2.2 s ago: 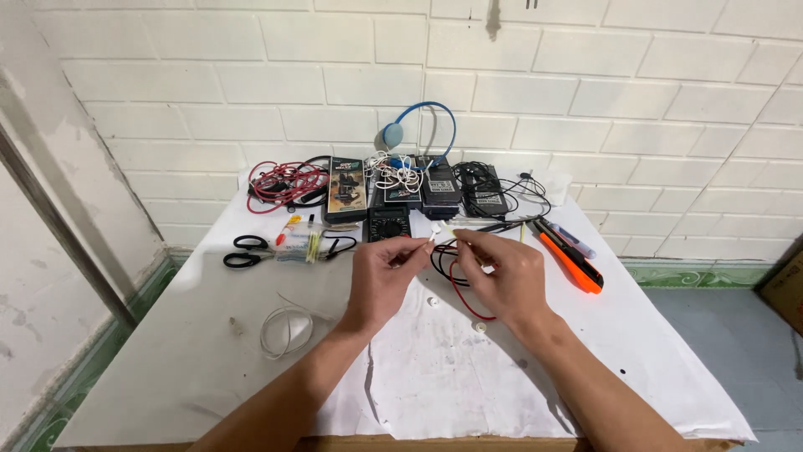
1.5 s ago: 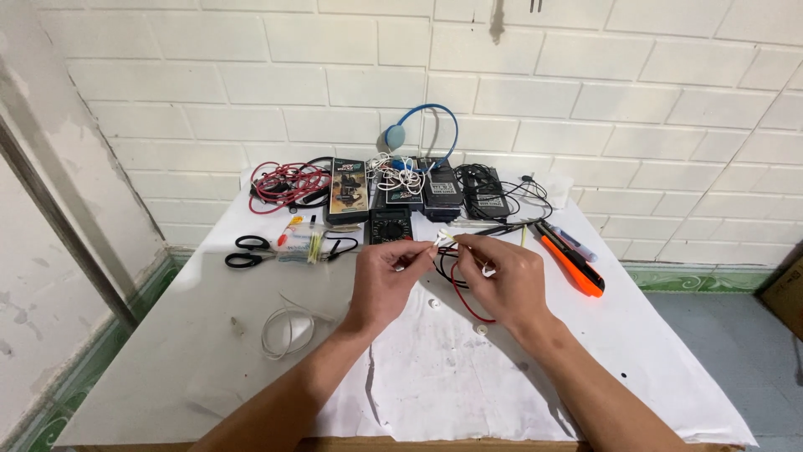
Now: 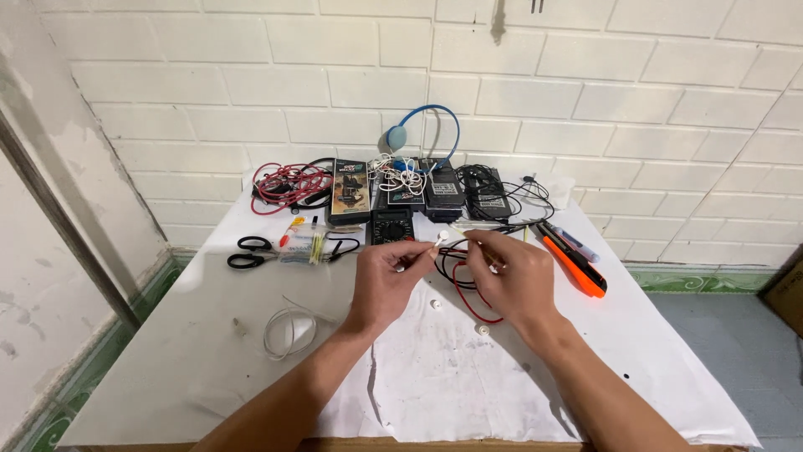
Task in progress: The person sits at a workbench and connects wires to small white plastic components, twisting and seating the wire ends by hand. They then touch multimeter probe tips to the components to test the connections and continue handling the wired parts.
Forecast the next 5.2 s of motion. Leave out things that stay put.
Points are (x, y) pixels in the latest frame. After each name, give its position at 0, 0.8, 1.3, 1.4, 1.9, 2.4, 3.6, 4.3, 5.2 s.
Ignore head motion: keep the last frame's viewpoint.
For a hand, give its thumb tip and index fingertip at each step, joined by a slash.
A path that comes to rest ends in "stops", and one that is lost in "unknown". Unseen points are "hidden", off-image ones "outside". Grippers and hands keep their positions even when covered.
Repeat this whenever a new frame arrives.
white wired earphones: (444, 236) (443, 236) (441, 233) (441, 234) (448, 234) (444, 237) (434, 240) (427, 246) (434, 246)
yellow cotton swab: (458, 242) (446, 252) (448, 249) (449, 249) (451, 246) (443, 245) (449, 248) (437, 264) (535, 275)
left hand: (433, 252)/(438, 245) (433, 252)/(437, 243) (426, 241)/(436, 242) (427, 241)/(436, 243) (440, 255)/(447, 249) (432, 249)/(440, 242) (420, 241)/(427, 239) (413, 237)/(421, 244) (427, 242)/(429, 245)
right hand: (477, 243)/(467, 239) (456, 260)/(446, 253) (454, 256)/(448, 248) (456, 254)/(448, 246) (461, 254)/(451, 245) (458, 257)/(450, 248) (461, 253)/(454, 248) (451, 269)/(443, 264) (546, 252)/(543, 241)

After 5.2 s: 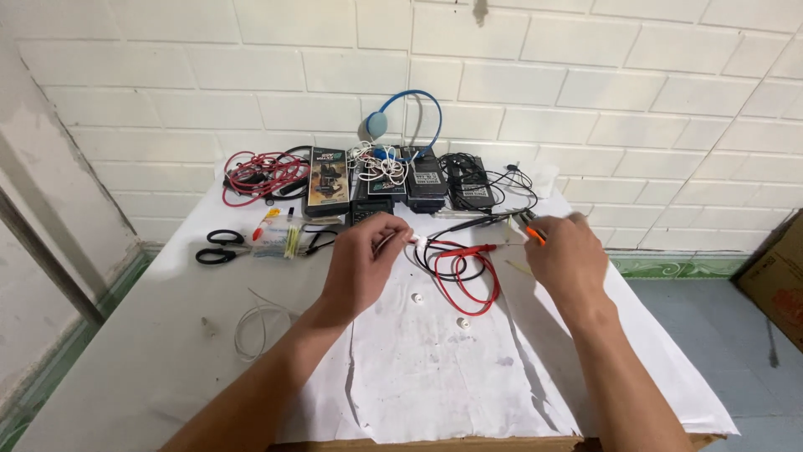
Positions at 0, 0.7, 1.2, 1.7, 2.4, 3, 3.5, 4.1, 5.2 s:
white wired earphones: (415, 237) (408, 233) (405, 266) (433, 337) stops
red multimeter probe: (474, 250) (460, 233) (530, 189) (477, 256) (477, 273) (469, 280) (468, 282) (459, 289) (455, 282)
left hand: (407, 233)/(411, 237) (395, 226)/(398, 229) (411, 268)/(401, 275) (427, 326)/(420, 324) (437, 331)/(433, 338) (436, 332)/(419, 341) (437, 333)/(421, 340) (440, 340)/(415, 343) (436, 331)/(406, 342)
right hand: (531, 242)/(527, 230) (480, 236)/(479, 225) (525, 187)/(515, 174) (460, 268)/(452, 277) (461, 286)/(459, 308) (453, 295)/(452, 314) (451, 295)/(452, 313) (442, 302)/(447, 314) (443, 292)/(442, 302)

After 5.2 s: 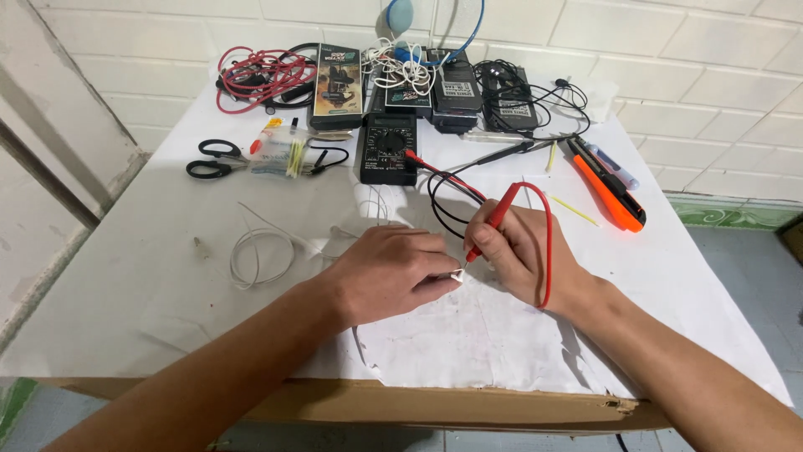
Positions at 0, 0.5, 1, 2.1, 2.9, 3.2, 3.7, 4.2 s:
left hand: (458, 273)/(421, 283) (456, 274)/(423, 283) (457, 273)/(420, 285) (457, 278)/(433, 283) stops
right hand: (472, 229)/(468, 241) (472, 230)/(466, 239) (470, 235)/(466, 244) (466, 220)/(466, 247) (475, 217)/(469, 245) (476, 219)/(470, 246) (466, 226)/(464, 244) (468, 213)/(468, 247)

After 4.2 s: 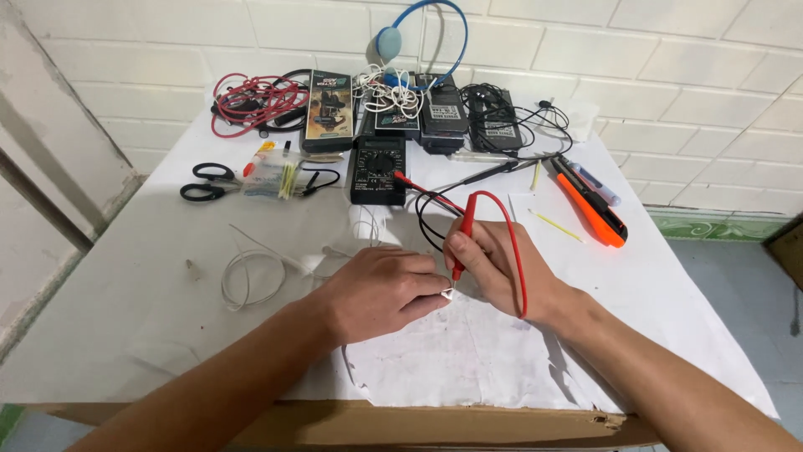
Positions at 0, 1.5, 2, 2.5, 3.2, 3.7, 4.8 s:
white wired earphones: (447, 294) (423, 243) (426, 248) (427, 247) (426, 245) (434, 260) (472, 227)
yellow cotton swab: (557, 226) (557, 226) (557, 226) (557, 226) (519, 206) (493, 192) (489, 232)
red multimeter probe: (464, 235) (587, 158) (609, 162) (560, 198) (538, 210) (538, 210) hidden
left hand: (447, 294)/(426, 299) (426, 251)/(429, 240) (425, 253)/(431, 245) (424, 254)/(430, 243) (426, 252)/(430, 242) (432, 264)/(438, 258) (468, 232)/(465, 232)
right hand: (452, 234)/(454, 267) (559, 170)/(554, 157) (590, 187)/(549, 150) (591, 208)/(584, 197) (593, 189)/(591, 182) (529, 195)/(509, 182) (471, 244)/(467, 236)

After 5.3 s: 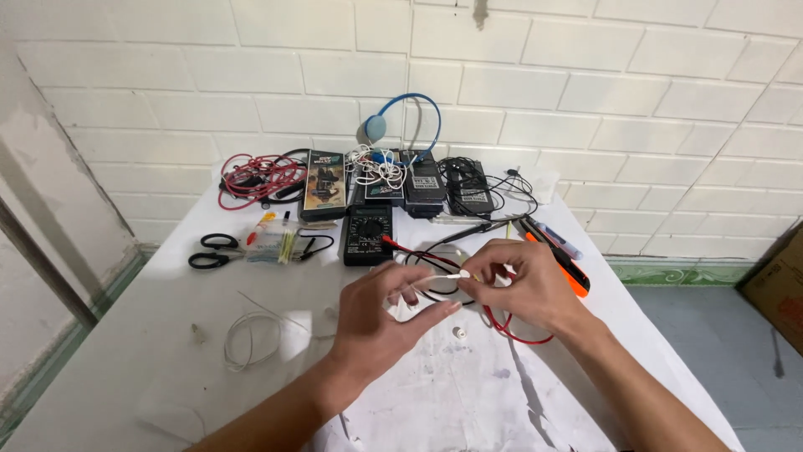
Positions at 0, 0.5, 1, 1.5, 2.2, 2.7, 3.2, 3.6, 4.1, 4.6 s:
white wired earphones: (460, 274) (457, 289) (427, 252) (429, 261) (431, 254) (428, 251) (428, 258) (424, 260) stops
yellow cotton swab: (483, 291) (485, 306) (447, 266) (437, 273) (446, 274) (440, 270) (441, 270) (438, 271) (444, 266) (450, 267)
left hand: (456, 307)/(434, 279) (438, 295)/(440, 293) (411, 258)/(413, 263) (418, 268)/(418, 272) (420, 277)/(423, 273) (419, 276)/(422, 270) (419, 277)/(422, 271) (413, 265)/(413, 267) stops
right hand: (461, 283)/(459, 279) (459, 296)/(466, 295) (454, 285)/(451, 249) (445, 289)/(439, 277) (442, 274)/(441, 279) (442, 282)/(441, 279) (444, 282)/(442, 276) (451, 284)/(441, 276) (460, 274)/(452, 265) (465, 279)/(458, 272)

